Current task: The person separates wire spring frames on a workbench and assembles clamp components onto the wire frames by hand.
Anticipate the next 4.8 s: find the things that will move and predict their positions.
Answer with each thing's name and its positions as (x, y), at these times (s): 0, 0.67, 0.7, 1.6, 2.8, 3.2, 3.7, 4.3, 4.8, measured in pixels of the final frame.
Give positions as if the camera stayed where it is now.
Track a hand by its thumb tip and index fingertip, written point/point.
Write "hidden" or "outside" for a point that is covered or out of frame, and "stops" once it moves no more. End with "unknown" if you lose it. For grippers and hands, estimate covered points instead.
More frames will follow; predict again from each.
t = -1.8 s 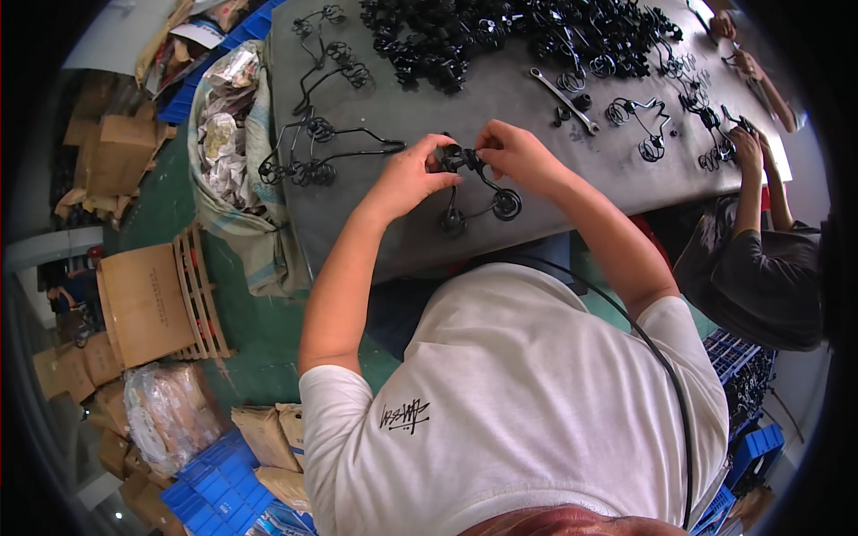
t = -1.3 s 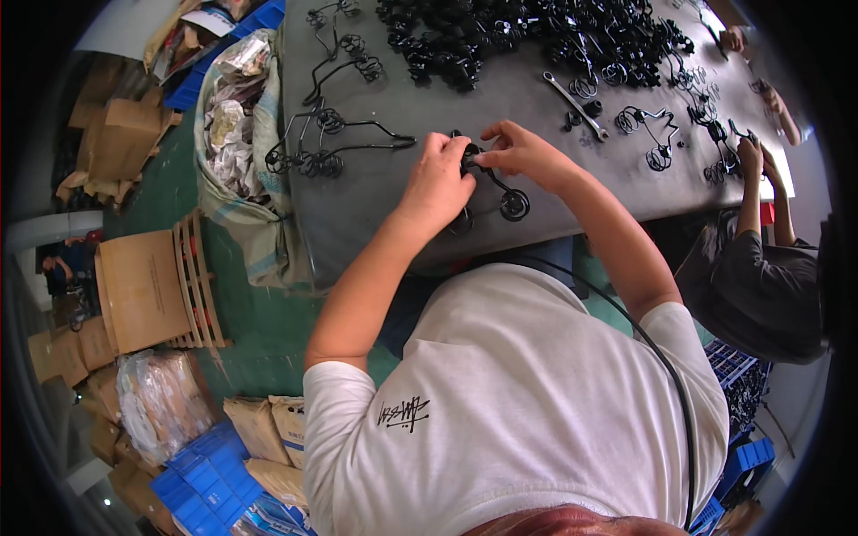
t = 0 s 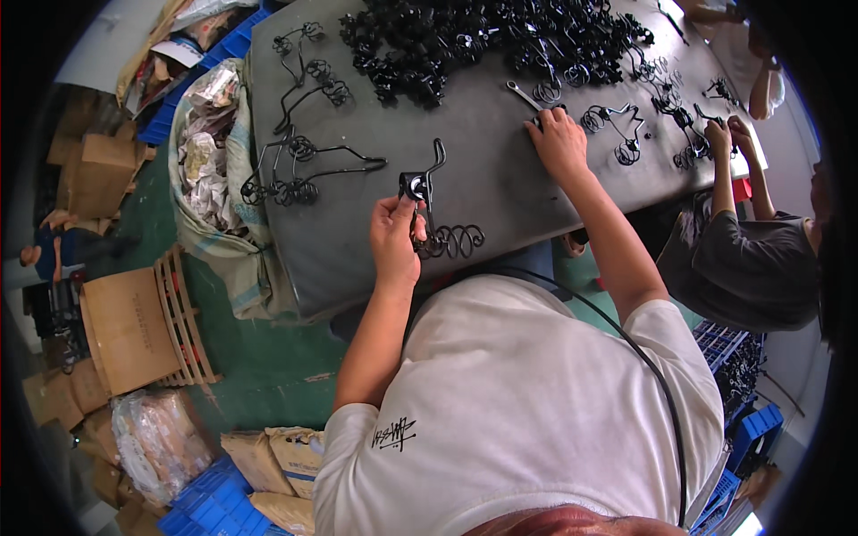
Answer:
black wire spring frame: (434, 210) (442, 213) (442, 214) (447, 216) (451, 218) stops
black metal clamp: (416, 186) (420, 182) (419, 183) (425, 183) (432, 184) stops
black clamp washer: (539, 121) (438, 178) (432, 185) (427, 186) (434, 187) (436, 186) hidden hidden hidden
small black nut: (528, 136) (528, 136) (528, 136) (528, 136) (452, 185) stops
left hand: (406, 197)/(406, 200) (410, 192)/(411, 197) (410, 192)/(411, 197) (417, 193)/(415, 196) (422, 192)/(418, 196) (430, 190)/(425, 193) stops
right hand: (528, 125)/(540, 119) (461, 184)/(450, 161) (453, 190)/(439, 167) (449, 194)/(437, 171) (462, 187)/(450, 174) (461, 188)/(456, 178) (463, 196)/(460, 185) (456, 190)/(474, 186) (454, 194)/(472, 195)

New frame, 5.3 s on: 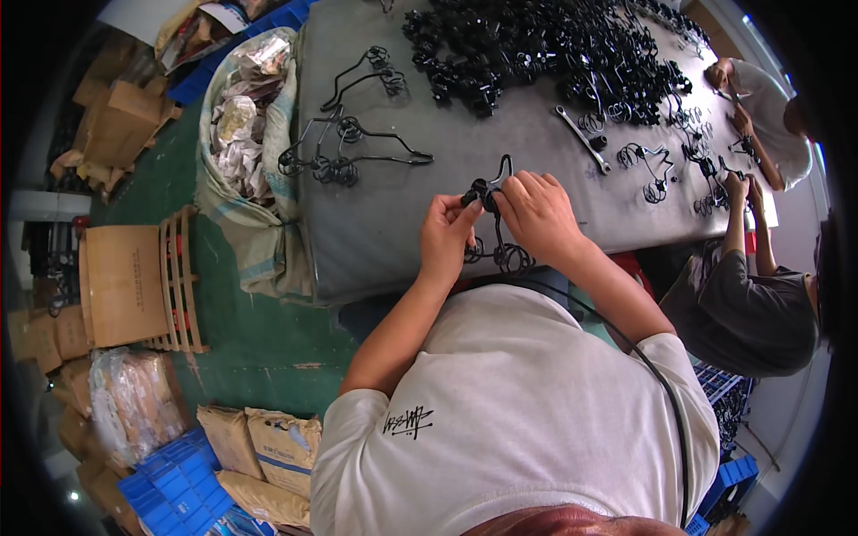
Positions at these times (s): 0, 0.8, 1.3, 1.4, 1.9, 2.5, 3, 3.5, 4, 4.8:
black wire spring frame: (496, 230) (486, 215) (483, 210) (483, 212) (487, 214) (490, 211) (476, 222) (430, 221) (388, 133) (380, 138)
black wire spring frame: (370, 151) (370, 151) (370, 151) (370, 151) (370, 151) (370, 151) (370, 151) (443, 116) (473, 205) (446, 189)
black metal clamp: (483, 194) (483, 194) (476, 184) (477, 185) (486, 188) (487, 185) (468, 193) (419, 198) (383, 110) (377, 112)
silver wrench: (582, 139) (582, 139) (560, 141) (555, 148) (543, 216) (519, 154) (571, 151) stops
left hand: (478, 201)/(467, 202) (476, 202)/(455, 199) (474, 200)/(453, 174) (475, 196)/(464, 162) (472, 195)/(480, 165) (476, 193)/(483, 165) (464, 216)/(447, 194) (415, 217)/(399, 196) (398, 140)/(375, 121) (435, 182)/(438, 162)
right hand: (499, 196)/(513, 200) (529, 151)/(537, 154) (544, 140)/(546, 128) (551, 147)/(552, 138) (531, 215)/(529, 204) (520, 141)/(518, 154) (439, 142)/(430, 106) (481, 137)/(466, 104) (513, 181)/(476, 158) (496, 125)/(486, 112)

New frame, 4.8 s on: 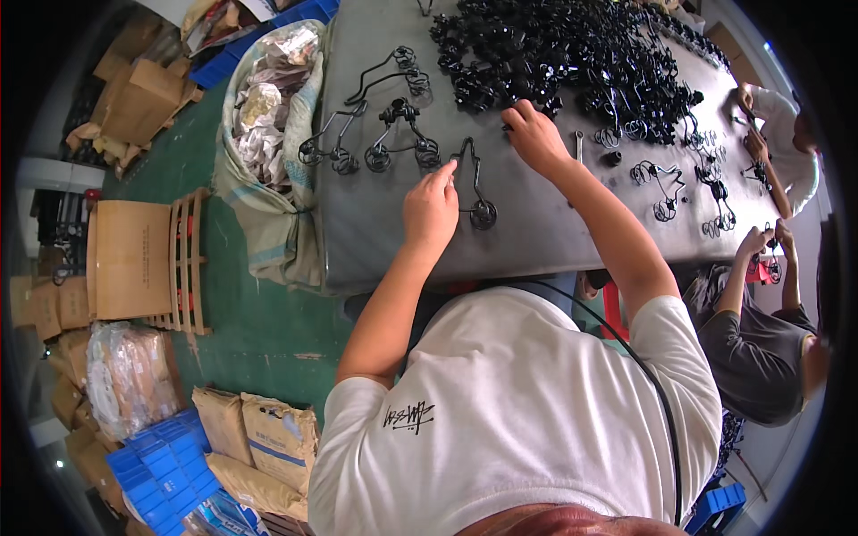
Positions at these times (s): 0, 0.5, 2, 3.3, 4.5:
black wire spring frame: (461, 190) (448, 186) (448, 186) (451, 184) (491, 203)
black metal clamp: (513, 122) (529, 171) (539, 180) (535, 180) (479, 185)
small black nut: hidden hidden (553, 182) (564, 162) (564, 162)
left hand: (451, 183)/(455, 164) (513, 192)/(520, 159) (533, 185)/(535, 162) (466, 186)/(455, 156) (473, 202)/(463, 177)
right hand: (515, 132)/(505, 119) (571, 177)/(568, 165) (558, 186)/(559, 178) (546, 187)/(547, 165) (500, 184)/(489, 161)

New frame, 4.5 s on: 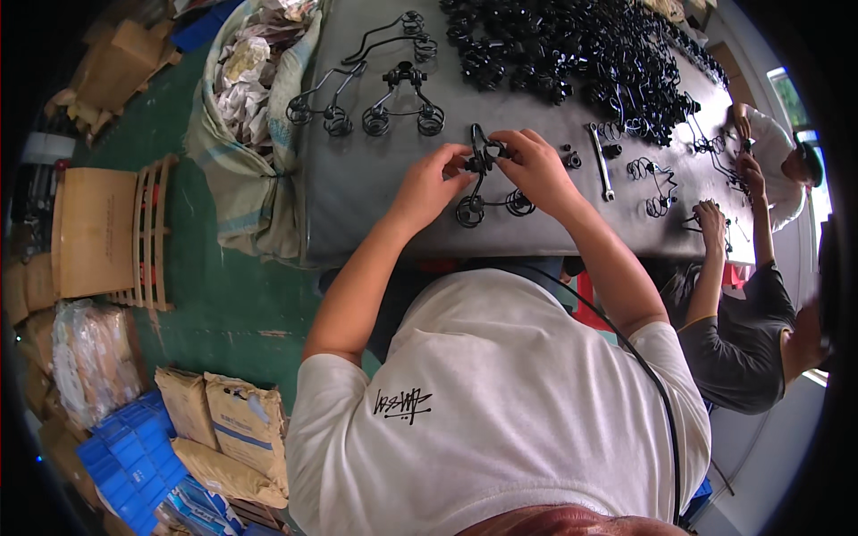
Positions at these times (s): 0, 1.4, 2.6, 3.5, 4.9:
black clamp washer: (572, 161) (572, 161) (572, 161) (572, 161) (513, 163)
left hand: (472, 177)/(464, 150) (479, 174)/(475, 141) (476, 172)/(474, 139) (482, 173)/(459, 160) (469, 165)/(462, 170)
right hand: (502, 161)/(493, 138) (562, 158)/(576, 150) (496, 149)/(496, 147) (490, 150)/(482, 137) (513, 177)/(516, 158)

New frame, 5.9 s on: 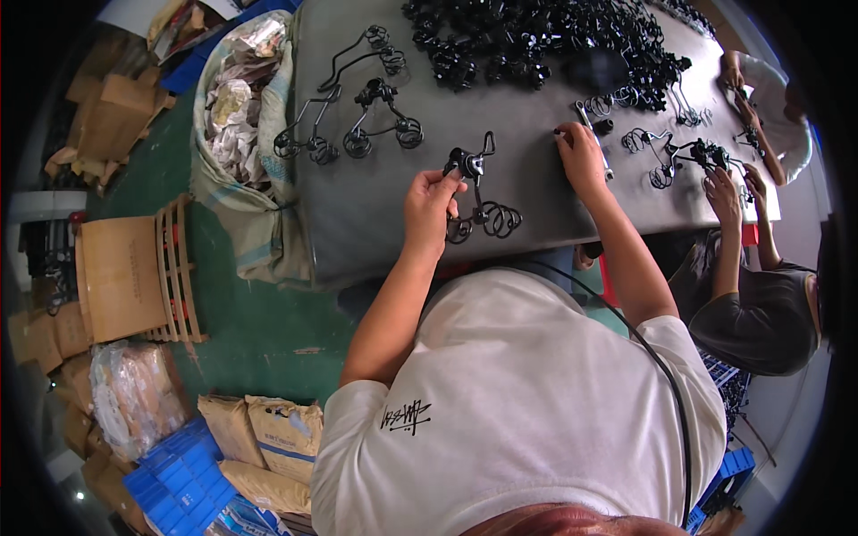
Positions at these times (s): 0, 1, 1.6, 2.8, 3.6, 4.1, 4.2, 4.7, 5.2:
black metal clamp: (465, 163) (472, 166) (476, 168) (477, 157) (488, 159) (483, 157) (485, 156) (488, 160) (479, 157)
silver wrench: (593, 139) (593, 139) (593, 139) (580, 136) (541, 199) (514, 122) (528, 116) (544, 182) (536, 99)
small black nut: (559, 134) (486, 168) (493, 171) (499, 160) (506, 159) (506, 159) (506, 160) (506, 160) (498, 158)
left hand: (456, 172)/(450, 176) (464, 173)/(456, 178) (471, 174)/(461, 180) (474, 171)/(455, 165) (473, 170)/(473, 139) (474, 168)/(473, 138) (476, 171)/(473, 140) (475, 173)/(467, 144) (475, 171)/(464, 149)
right hand: (556, 137)/(560, 129) (500, 174)/(490, 163) (495, 169)/(509, 173) (582, 148)/(588, 135) (518, 184)/(519, 174) (510, 120)/(507, 130) (521, 119)/(516, 127) (519, 180)/(520, 171) (522, 109)/(527, 117)

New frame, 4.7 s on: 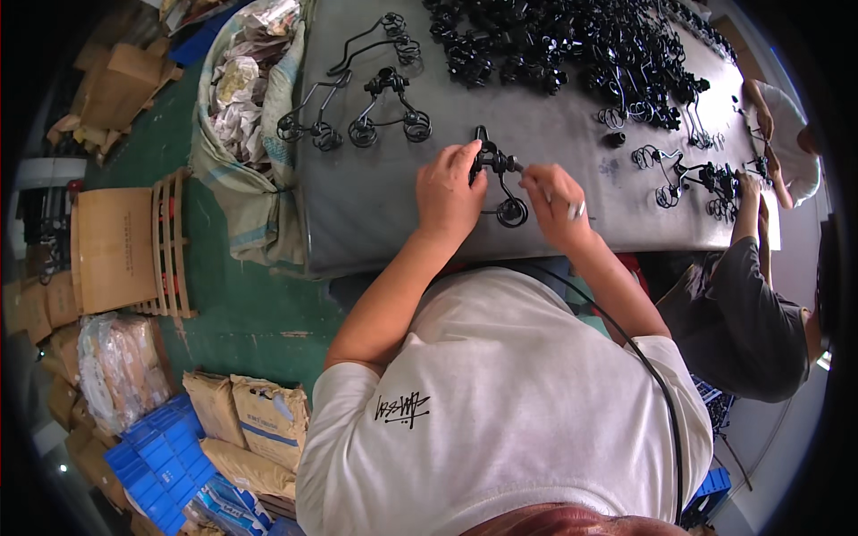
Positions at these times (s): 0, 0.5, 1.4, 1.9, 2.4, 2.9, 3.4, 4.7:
black wire spring frame: (491, 188) (489, 186) (387, 134) (396, 134) (389, 89) (381, 71) stops
black wire spring frame: (375, 44) (375, 44) (375, 44) (375, 46) (462, 47) (455, 185) (434, 178) (379, 167)
black metal clamp: (495, 161) (486, 158) (383, 109) (389, 111) (385, 67) (380, 45) stops
black metal clamp: hidden hidden hidden hidden hidden hidden (474, 71) (500, 168)
silver wrench: (550, 190) (549, 105) (538, 124) (543, 123) stops
left hand: (480, 172)/(475, 143) (480, 171)/(471, 147) (379, 119)/(365, 104) (416, 134)/(387, 103) (404, 81)/(384, 56) (474, 130)/(462, 102) (479, 206)/(469, 168) (502, 184)/(498, 149)
right hand: (524, 185)/(526, 176) (534, 113)/(538, 121) (552, 153)/(555, 127) (392, 52)/(392, 39) (509, 64)/(507, 60) (459, 226)/(452, 207) (469, 67)/(481, 57) (546, 146)/(542, 132)

